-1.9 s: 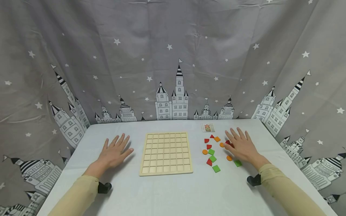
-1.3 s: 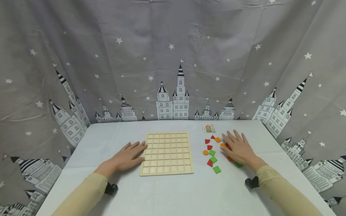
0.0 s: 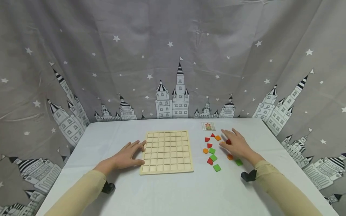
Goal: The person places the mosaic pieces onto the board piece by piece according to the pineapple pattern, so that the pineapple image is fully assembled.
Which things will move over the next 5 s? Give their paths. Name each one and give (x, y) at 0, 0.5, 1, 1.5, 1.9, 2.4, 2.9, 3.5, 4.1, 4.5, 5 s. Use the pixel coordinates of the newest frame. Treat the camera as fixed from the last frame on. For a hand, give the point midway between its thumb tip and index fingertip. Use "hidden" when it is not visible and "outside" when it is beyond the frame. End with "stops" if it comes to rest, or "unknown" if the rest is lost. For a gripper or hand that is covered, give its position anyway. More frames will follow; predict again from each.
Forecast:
right hand: (214, 136) (211, 136) (208, 134) (205, 135) stops

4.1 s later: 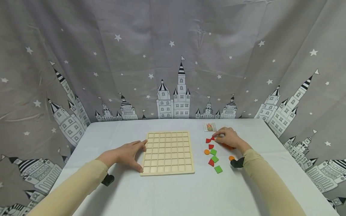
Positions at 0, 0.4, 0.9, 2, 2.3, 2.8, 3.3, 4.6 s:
red triangle mosaic piece: (213, 139) (212, 138) (211, 138) (212, 138) (211, 138) (212, 138) (213, 138) (171, 139)
right hand: (207, 138) (207, 138) (207, 138) (207, 138) (207, 138) (207, 138) (207, 138) (166, 138)

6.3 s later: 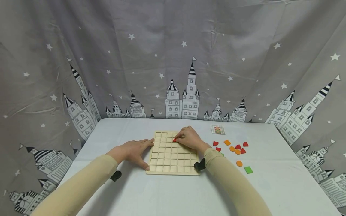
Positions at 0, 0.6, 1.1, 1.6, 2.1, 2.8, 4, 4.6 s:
right hand: (169, 139) (169, 138) (169, 139) (169, 139) (185, 132) (229, 142) (246, 148) (245, 147)

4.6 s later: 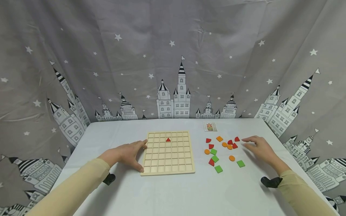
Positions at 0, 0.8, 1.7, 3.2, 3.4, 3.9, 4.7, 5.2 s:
left hand: (139, 154) (140, 156) (141, 156) (137, 161) (137, 161) (138, 161) (140, 153) (140, 159)
right hand: (236, 142) (228, 141) (215, 139) stops

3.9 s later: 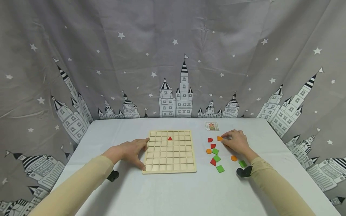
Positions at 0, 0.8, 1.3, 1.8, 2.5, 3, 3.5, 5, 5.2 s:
orange square mosaic piece: (220, 139) (220, 138) (220, 138) (220, 139) (184, 140) (171, 143) stops
left hand: (139, 159) (141, 152) (141, 158) stops
right hand: (215, 139) (215, 138) (215, 139) (215, 139) (179, 140) (167, 143) (166, 142) (211, 132) (222, 134)

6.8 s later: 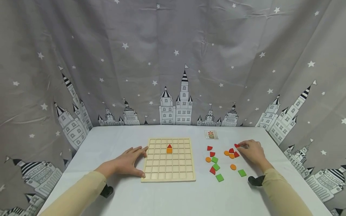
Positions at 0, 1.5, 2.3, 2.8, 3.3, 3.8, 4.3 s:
red quarter-circle mosaic piece: (237, 146) (237, 146) (237, 146) (219, 139) (181, 146) (176, 149) (175, 149)
right hand: (231, 146) (229, 146) (231, 146) (213, 140) (175, 147) (169, 150) (170, 150)

